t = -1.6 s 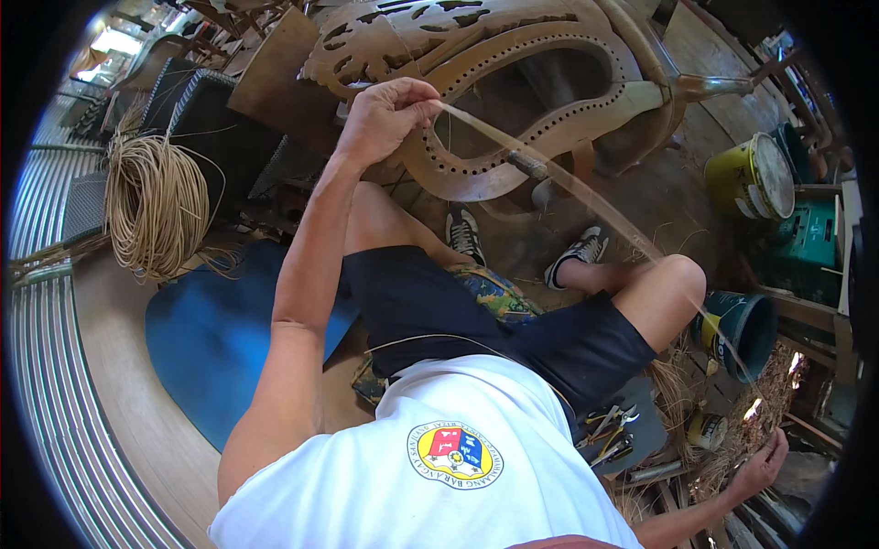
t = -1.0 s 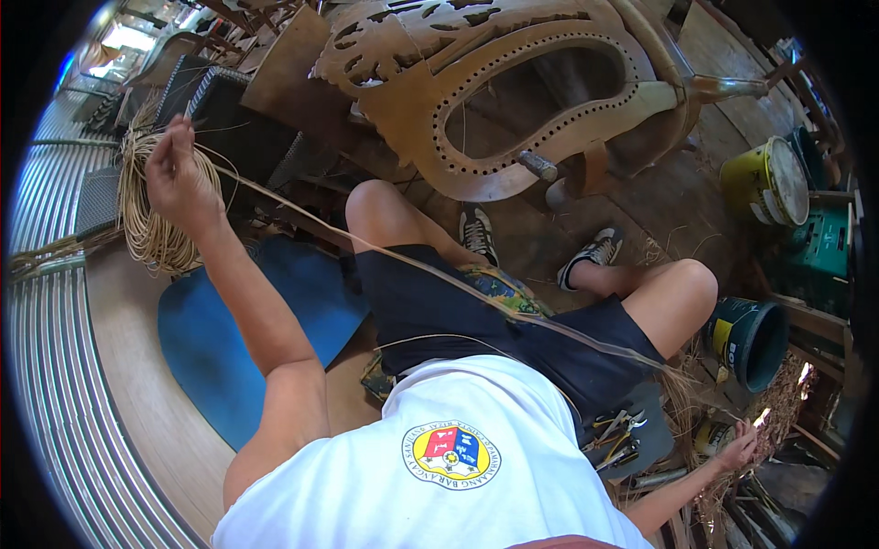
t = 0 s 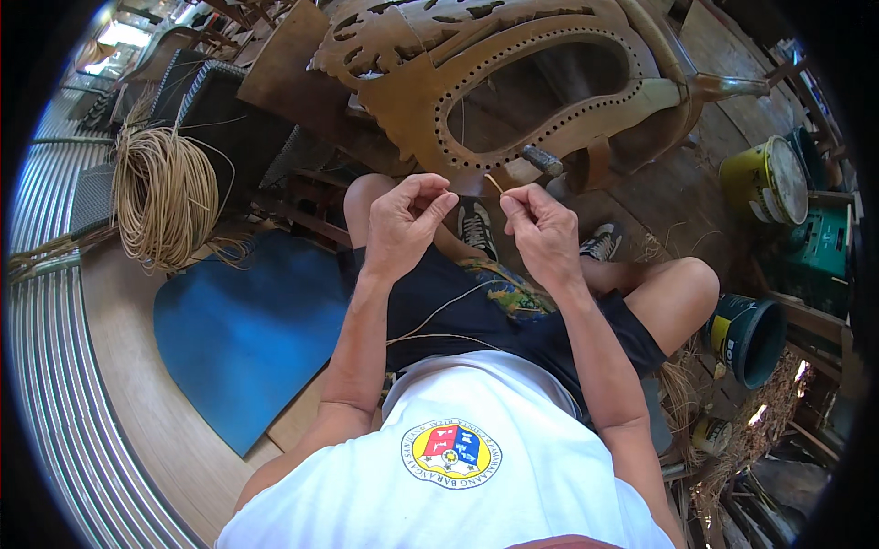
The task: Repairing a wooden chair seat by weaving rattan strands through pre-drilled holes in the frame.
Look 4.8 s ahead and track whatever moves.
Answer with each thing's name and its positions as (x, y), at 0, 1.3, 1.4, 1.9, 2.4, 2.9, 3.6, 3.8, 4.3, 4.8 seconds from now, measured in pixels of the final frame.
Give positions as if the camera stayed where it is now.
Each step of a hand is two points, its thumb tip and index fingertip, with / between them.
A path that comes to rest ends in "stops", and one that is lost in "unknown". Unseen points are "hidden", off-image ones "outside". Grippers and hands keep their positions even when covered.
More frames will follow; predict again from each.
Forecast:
long rattan strand: (474, 290) (519, 313) stops
left hand: (454, 200)/(449, 189) (455, 164)/(482, 154) (459, 162)/(482, 153) (462, 169)/(479, 162) (430, 152)/(441, 136) (465, 172)/(476, 148) (441, 155)/(452, 138) (432, 154)/(440, 140) (425, 168)/(427, 152) (423, 175)/(437, 159)
right hand: (506, 200)/(504, 203) (485, 170)/(490, 173) (489, 175)/(494, 178) (486, 170)/(486, 165) (488, 177)/(491, 172) (484, 174)/(486, 169) (485, 176)/(491, 172) (492, 181)/(497, 177) (495, 184)/(497, 178) (501, 185)/(499, 176)

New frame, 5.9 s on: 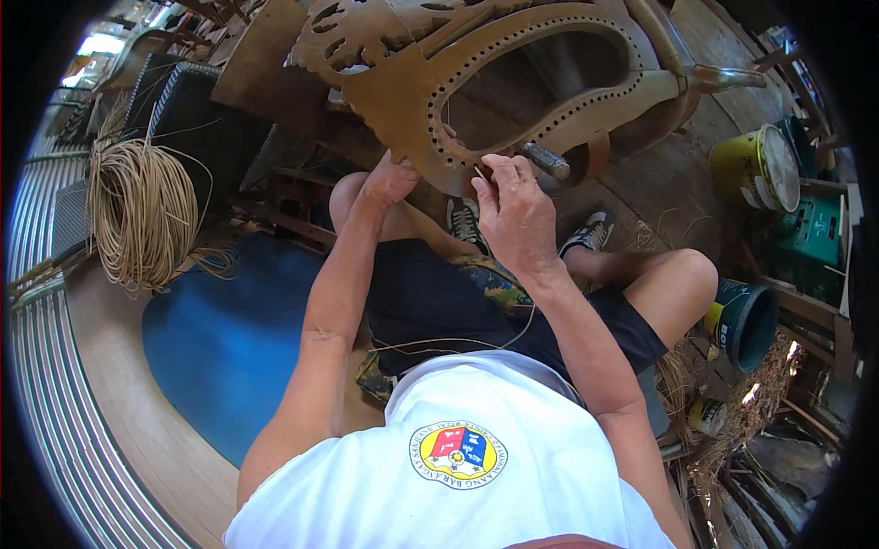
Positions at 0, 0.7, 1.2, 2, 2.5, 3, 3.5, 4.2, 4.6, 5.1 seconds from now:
long rattan strand: (527, 324) (520, 322) (517, 322) (468, 204) (503, 198) (456, 305) (465, 198) (433, 169) (396, 124) (406, 114)
left hand: (435, 158)/(445, 135) (407, 153)/(428, 138) (466, 163)/(448, 145) (469, 163)/(446, 144) (462, 168)/(435, 152) (450, 146)/(445, 143) (449, 152)/(447, 153) (435, 114)/(427, 115) (404, 63)/(395, 64) (398, 55)/(393, 57)
right hand: (482, 182)/(490, 165) (488, 162)/(495, 164) (495, 177)/(504, 176) (476, 231)/(469, 234) (354, 66)/(358, 83) (456, 69)/(435, 69) (489, 167)/(490, 160) (488, 167)/(494, 170) (495, 184)/(500, 185) (534, 203)/(540, 200)

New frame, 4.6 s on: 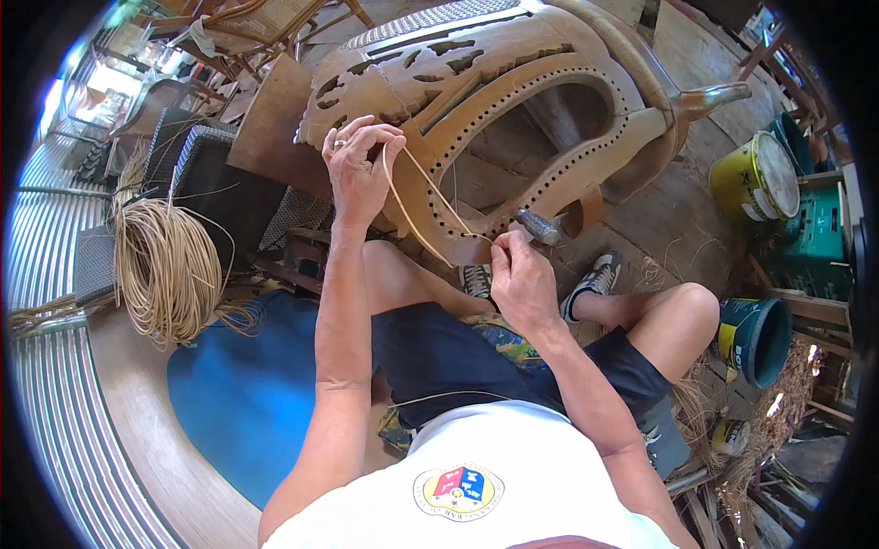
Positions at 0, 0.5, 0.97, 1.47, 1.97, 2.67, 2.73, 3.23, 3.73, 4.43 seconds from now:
long rattan strand: (401, 199) (409, 189) (416, 179) (416, 175) (418, 177) (420, 177) (418, 176) (344, 77) (368, 133) (380, 94)
awl with dark handle: (538, 226) (538, 226) (539, 226) (570, 233) (510, 248) (472, 252) stops
left hand: (403, 138)/(395, 140) (397, 131)/(393, 134) (398, 129)/(394, 132) (398, 129)/(394, 131) (399, 128)/(393, 131) (400, 128)/(395, 129) (399, 127)/(393, 127) outside unknown
right hand: (496, 250)/(501, 249) (534, 264)/(539, 260) (530, 235)/(541, 201) (556, 239)/(574, 220) (499, 254)/(522, 234) (509, 266)/(510, 234) (517, 255)/(519, 228) (420, 150)/(419, 127) (321, 94)/(277, 58) (452, 55)/(447, 45)

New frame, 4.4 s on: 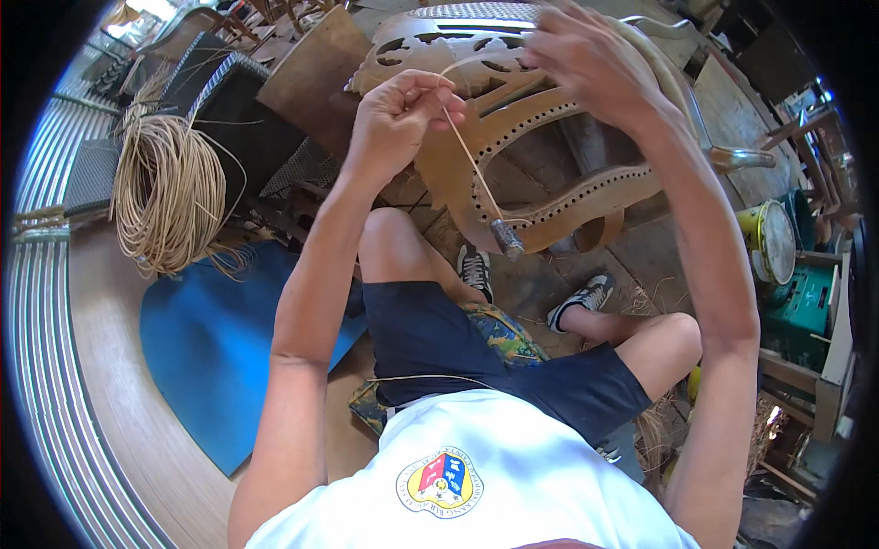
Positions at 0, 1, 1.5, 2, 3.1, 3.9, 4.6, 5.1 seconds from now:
long rattan strand: (460, 66) (610, 95) (649, 128) (499, 133) (399, 72) (449, 92) (434, 108) (437, 124)
left hand: (453, 102)/(462, 100) (447, 72)/(447, 99) (489, 74)/(459, 116) (494, 85)/(510, 84) unknown
right hand: (540, 54)/(538, 43) (770, 319)/(779, 309) (526, 118)/(532, 61) (527, 126)/(527, 128) (514, 218)/(501, 221) (510, 189)/(511, 193) (502, 178)/(514, 171) (512, 220)/(523, 221)

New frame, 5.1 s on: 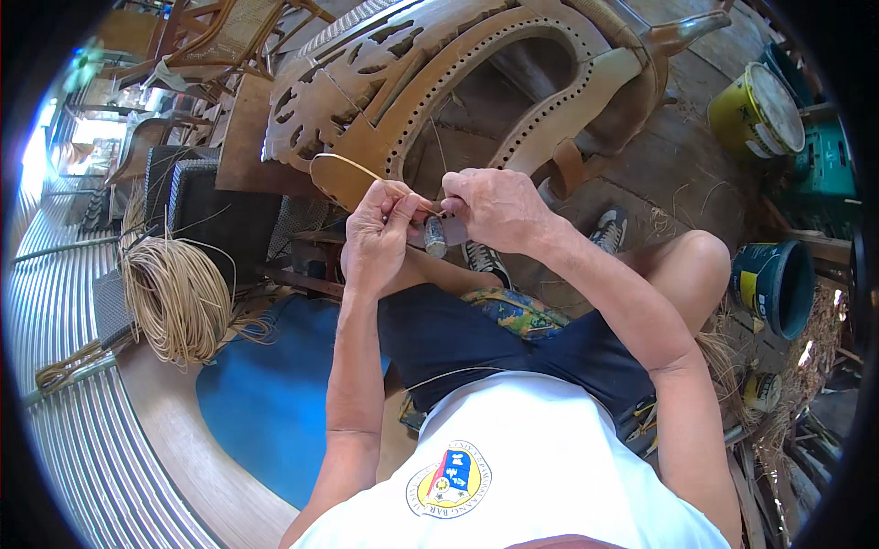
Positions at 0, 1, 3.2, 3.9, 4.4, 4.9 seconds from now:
long rattan strand: (336, 156) (322, 158) (527, 152) (443, 32) (272, 137) (401, 126)
left hand: (414, 194)/(415, 198) (399, 180)/(394, 177) (355, 142)/(353, 140) (356, 144)/(354, 143) (356, 146)/(356, 142) (348, 133)/(348, 132)
right hand: (452, 207)/(467, 202) (520, 199)/(532, 210) unknown

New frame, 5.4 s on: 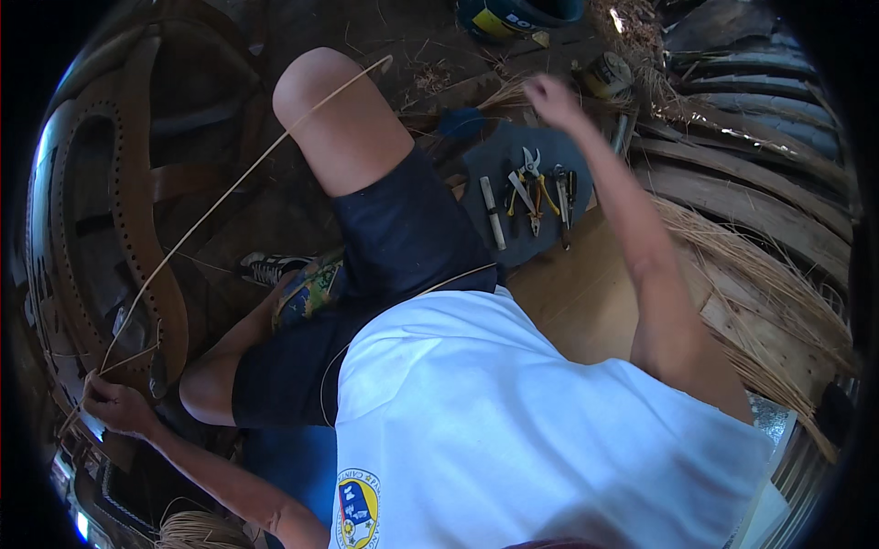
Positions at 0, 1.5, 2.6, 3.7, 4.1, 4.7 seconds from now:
long rattan strand: (227, 196) (191, 245) (129, 350) (130, 270) (85, 237) (133, 357)
yellow-handled pruning shears: (536, 181) (508, 230) (527, 181) hidden hidden hidden
right hand: (521, 83)/(528, 83) (510, 261)/(478, 246) (522, 186)/(543, 157) (284, 44)/(274, 42) outside (75, 337)/(78, 340)

